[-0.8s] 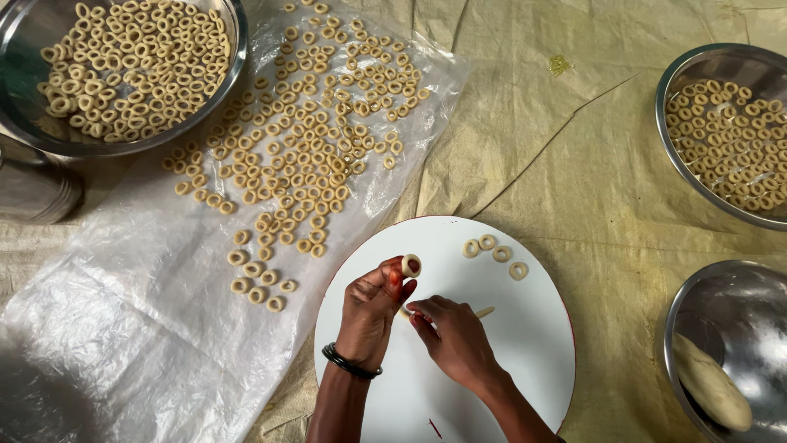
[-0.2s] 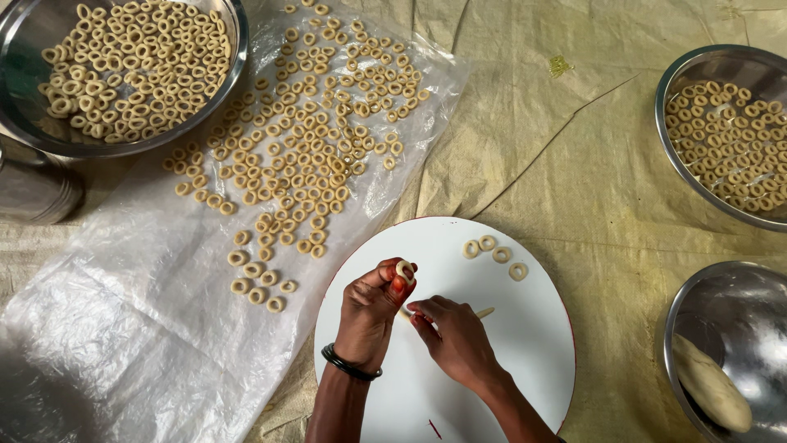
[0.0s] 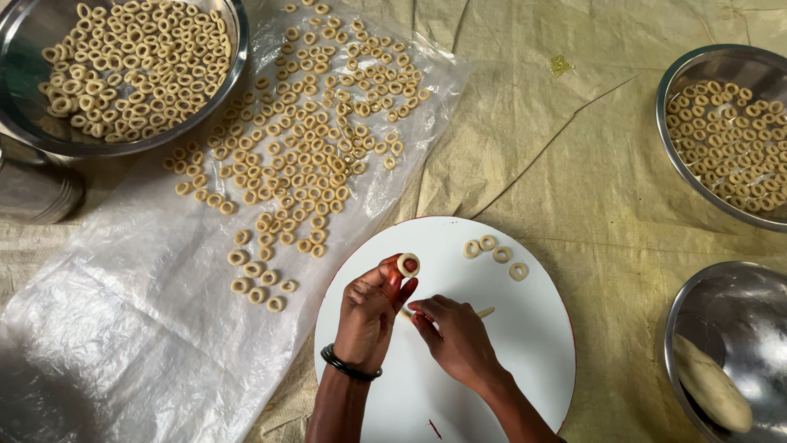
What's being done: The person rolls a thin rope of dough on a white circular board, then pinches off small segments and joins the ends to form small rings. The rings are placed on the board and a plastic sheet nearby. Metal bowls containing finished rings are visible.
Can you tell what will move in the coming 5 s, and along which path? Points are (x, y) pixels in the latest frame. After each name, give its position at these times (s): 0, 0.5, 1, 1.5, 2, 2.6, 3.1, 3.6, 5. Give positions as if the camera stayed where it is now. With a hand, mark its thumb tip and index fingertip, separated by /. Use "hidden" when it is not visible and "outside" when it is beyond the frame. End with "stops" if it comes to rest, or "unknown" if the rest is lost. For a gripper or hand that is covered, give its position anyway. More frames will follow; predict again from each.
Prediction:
small dough ring: (408, 265) (427, 278) (446, 293) (447, 291) (447, 288) (536, 279) stops
thin dough rope: (483, 313) (442, 334) (442, 334) (442, 334) (442, 334) (442, 334) (442, 334) (430, 327) (432, 294)
left hand: (405, 299)/(407, 279) (410, 280)/(425, 280) (434, 297)/(441, 300) (433, 297)/(439, 293) (435, 291)/(437, 282) (421, 288)/(416, 263) (412, 282)/(407, 260) (401, 281)/(406, 269) (421, 284)/(430, 280)
right hand: (415, 317)/(411, 309) (447, 287)/(433, 278) (458, 299)/(444, 279) (457, 299)/(451, 285) (459, 296)/(453, 283) (545, 283)/(537, 274) (506, 287)/(505, 273) (436, 336)/(441, 326) (437, 308)/(431, 301)

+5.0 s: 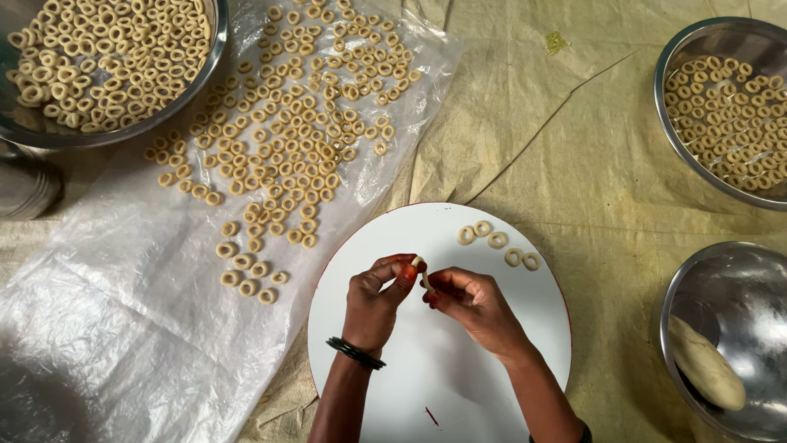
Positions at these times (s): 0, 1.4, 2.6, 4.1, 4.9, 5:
thin dough rope: (425, 282) (457, 302) (428, 318) (422, 328) stops
small dough ring: hidden (426, 280) (384, 264) (428, 277) (457, 228) (450, 226)
left hand: (414, 272)/(423, 268) (421, 290)/(420, 282) (371, 280)/(388, 274) (415, 276)/(426, 286) (405, 264)/(405, 252) (399, 263)/(403, 250)
right hand: (429, 296)/(424, 289) (453, 283)/(444, 284) (401, 311)/(404, 309) (427, 300)/(426, 262) (453, 236)/(456, 216) (451, 232)/(452, 211)

